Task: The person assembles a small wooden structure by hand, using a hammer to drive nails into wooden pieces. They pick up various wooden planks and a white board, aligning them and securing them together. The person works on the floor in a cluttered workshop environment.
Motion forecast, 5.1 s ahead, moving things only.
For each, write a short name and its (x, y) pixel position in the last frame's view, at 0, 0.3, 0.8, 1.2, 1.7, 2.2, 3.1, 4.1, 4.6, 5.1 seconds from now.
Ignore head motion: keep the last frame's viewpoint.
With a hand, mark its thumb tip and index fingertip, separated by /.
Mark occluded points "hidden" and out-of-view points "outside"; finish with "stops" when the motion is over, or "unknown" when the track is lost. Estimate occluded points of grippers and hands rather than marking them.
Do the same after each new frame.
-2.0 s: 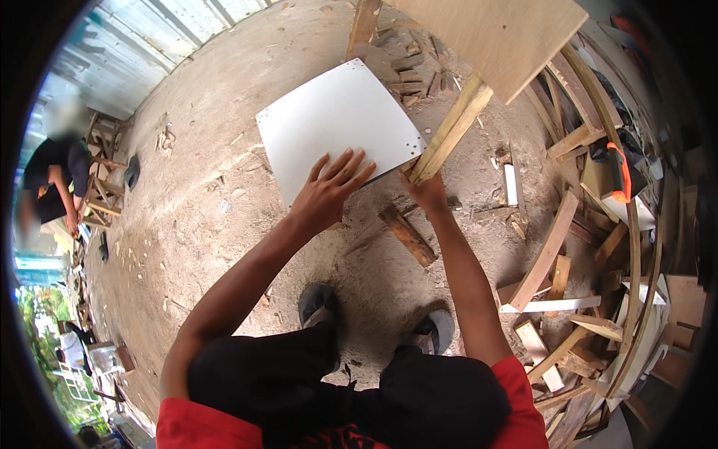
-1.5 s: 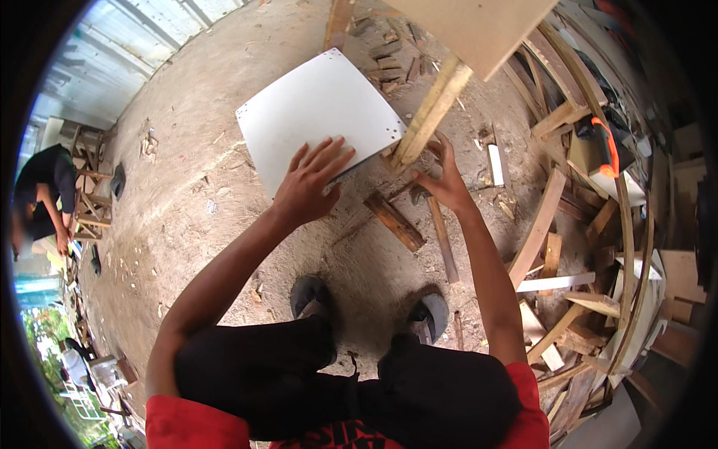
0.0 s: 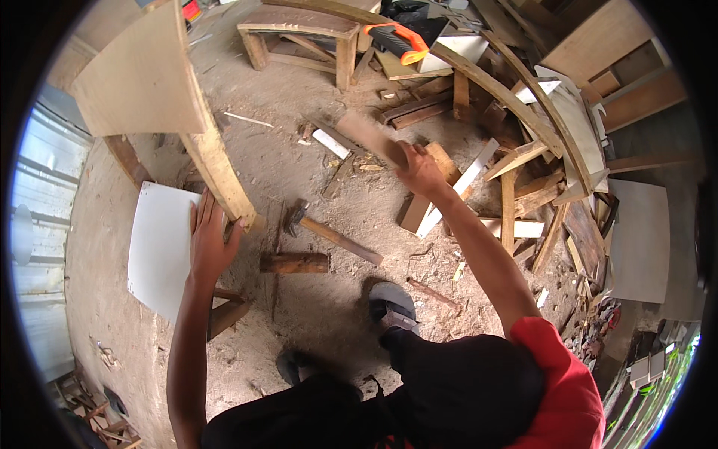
wooden chair with white seat: (174, 213) (180, 200) (179, 198) (173, 203) stops
white-faced plywood strip: hidden hidden hidden hidden hidden hidden hidden (498, 111) (500, 83) (448, 124)
pinkish wooden plank: (379, 143) (398, 193) stops
dark brown wood offcut: (422, 114) (422, 114) (422, 114) (422, 114) (415, 132) (418, 127) hidden (426, 132) stops
left hand: (237, 220)/(224, 197) (235, 224)/(221, 198) (239, 214)/(229, 196) (239, 209)/(234, 203) (240, 209)/(236, 202) (238, 209)/(226, 189) (456, 128)/(459, 115) (426, 158)/(410, 125) (432, 158)/(417, 122) (414, 171)/(406, 155)
right hand: (394, 173)/(399, 146) (410, 145)/(425, 121) (443, 121)/(463, 113) (378, 137)/(384, 101) (390, 151)/(393, 134) (405, 141)/(409, 124) (541, 130)/(542, 127) (479, 111)/(480, 102) (502, 92)/(505, 88) (467, 200)/(467, 181)

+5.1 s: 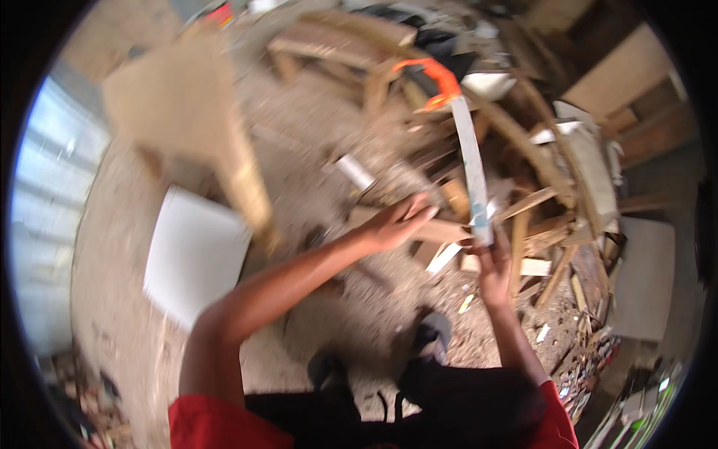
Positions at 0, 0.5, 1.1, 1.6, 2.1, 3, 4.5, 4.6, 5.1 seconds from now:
wooden chair with white seat: (200, 219) (200, 219) (200, 219) (200, 219) (217, 252) (181, 246) (186, 221) stops
white-faced plywood strip: (471, 168) (323, 284) (298, 298) (277, 288) (277, 286) (220, 277) (201, 258) stops
left hand: (434, 212)/(428, 193) (334, 306)/(330, 284) (266, 337)/(265, 332) (276, 323)/(258, 317) (271, 322)/(257, 317) (188, 321)/(196, 300) (181, 310)/(160, 296) (181, 313)/(160, 299) (181, 315)/(160, 305)
right hand: (481, 244)/(483, 226) (350, 324)/(357, 295) (307, 267)/(310, 269) (276, 262)/(284, 262) (277, 254)/(283, 225) (238, 205)/(262, 196) (253, 218)/(233, 188) (254, 215)/(239, 180) (256, 207)/(245, 179)

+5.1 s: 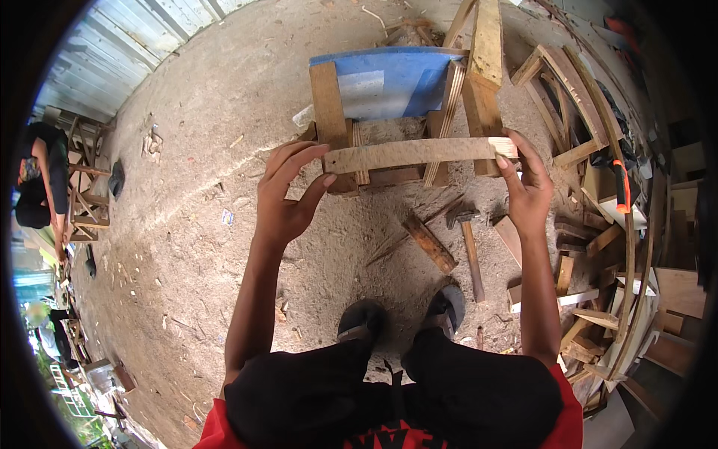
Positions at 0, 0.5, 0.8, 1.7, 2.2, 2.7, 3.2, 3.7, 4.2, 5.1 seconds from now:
white-faced plywood strip: (420, 150) (416, 168) (419, 169) (417, 169) (418, 169) (413, 142) (413, 145) (415, 145) (418, 144) (412, 143)
left hand: (330, 178)/(324, 149) (335, 197)/(325, 167) (336, 196)/(326, 167) (339, 197)/(325, 169) (338, 193)/(326, 165) (333, 170)/(326, 142) (329, 168)/(320, 147) (325, 166)/(318, 150) (327, 166)/(316, 151) (323, 155)/(327, 155)
right hand: (498, 161)/(508, 134) (496, 173)/(503, 146) (494, 177)/(507, 148) (485, 175)/(503, 147) (488, 175)/(503, 148) (490, 150)/(499, 125) (494, 150)/(500, 129) (502, 137)/(500, 127) (463, 164)/(501, 127) (487, 132)/(484, 127)

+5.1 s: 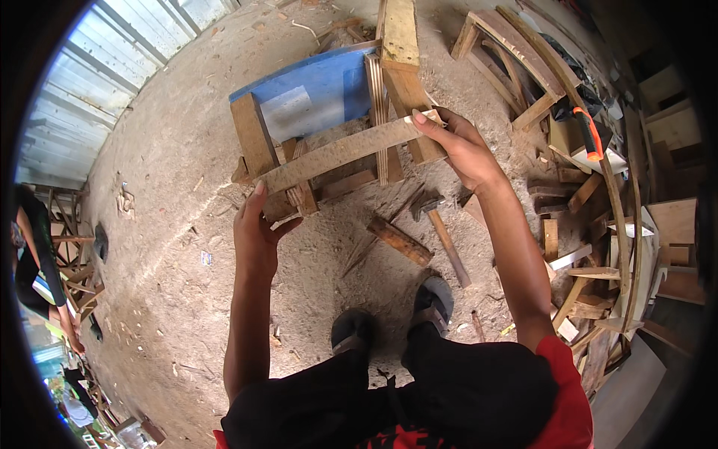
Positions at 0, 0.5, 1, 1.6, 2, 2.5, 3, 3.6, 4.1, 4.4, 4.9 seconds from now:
white-faced plywood strip: (348, 148) (349, 149) (348, 145) (348, 145) (348, 145) (333, 118) (331, 134) (347, 150) (354, 149) (349, 151) (339, 148)
left hand: (262, 184)/(272, 180) (259, 180)/(278, 177) (302, 228)/(312, 226) (331, 248)/(338, 248) (355, 240)/(358, 237) (401, 175)/(411, 108) (374, 131)/(380, 104) (391, 149)/(394, 118) (396, 153)/(398, 120) (397, 152)/(399, 119) (387, 157)/(392, 117)
right hand: (419, 117)/(425, 111) (433, 116)/(432, 117) (416, 227)/(425, 212) (399, 248)/(408, 223) (439, 224)/(460, 202) (436, 240)/(446, 227) (439, 248)/(449, 235) (458, 153)/(462, 134) (442, 128)/(442, 116) (444, 134)/(442, 121) (474, 198)/(472, 196)

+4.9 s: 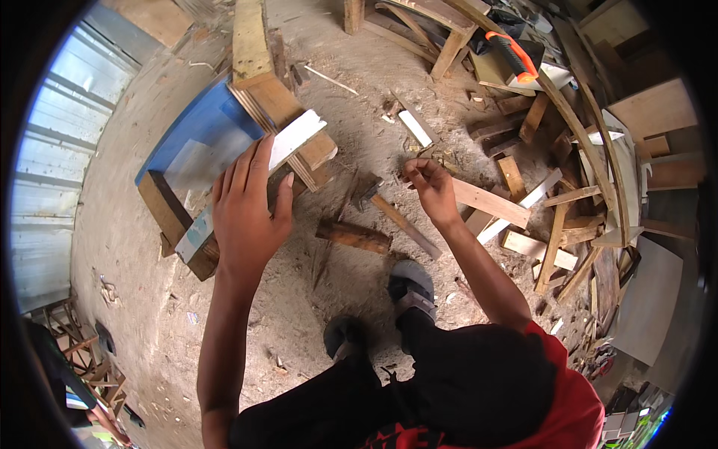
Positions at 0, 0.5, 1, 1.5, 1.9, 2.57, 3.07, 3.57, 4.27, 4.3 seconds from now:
white-faced plywood strip: (247, 182) (243, 184) (247, 185) (269, 158) hidden hidden (264, 164) (255, 178) stops
small metal nail: hidden hidden hidden hidden hidden hidden (461, 101) (430, 173) (340, 263) (337, 261)
left hand: (282, 176)/(269, 136) (287, 173)/(269, 138) (291, 170)/(269, 118) (359, 118)/(345, 99) (347, 88)/(347, 96) (345, 78)/(346, 88) (357, 96)/(351, 99) (399, 158)/(401, 145) (338, 259)/(339, 255) (332, 257)/(332, 253)
right hand: (407, 170)/(405, 168) (441, 130)/(444, 124) (470, 111)/(482, 102) (489, 100)/(495, 90) (492, 97)/(494, 92) (486, 100)/(488, 96) (459, 104)/(460, 98) (432, 168)/(429, 161) (382, 253)/(378, 245) (394, 238)/(390, 231)

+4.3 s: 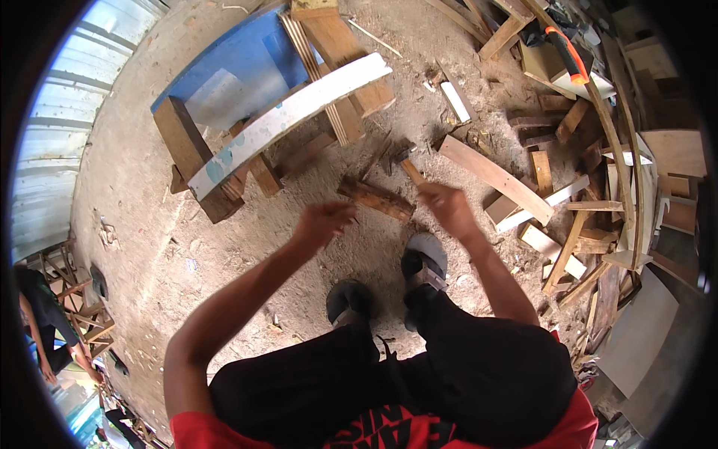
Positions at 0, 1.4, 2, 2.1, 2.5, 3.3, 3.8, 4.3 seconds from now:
claw hammer with wooden handle: (420, 182) (420, 215) (438, 187) (446, 175) (440, 172) (384, 204) (416, 202) (413, 212)
small metal nail: (355, 218) (363, 196) (380, 194) (379, 195) (378, 197) (375, 198) (372, 198) (369, 197)
left hand: (351, 212)/(351, 208) (359, 209)/(362, 193) (374, 201)/(378, 190) (376, 201)/(378, 191) (374, 199)/(376, 192) (385, 218)/(386, 205) (366, 205)/(368, 194) (364, 202)/(365, 197)
right hand: (418, 203)/(414, 195) (423, 233)/(428, 230) (444, 207)/(448, 196) (448, 195)/(456, 186) (448, 192)/(454, 185) (405, 219)/(404, 208) (418, 218)/(424, 214) (417, 228)/(421, 225)

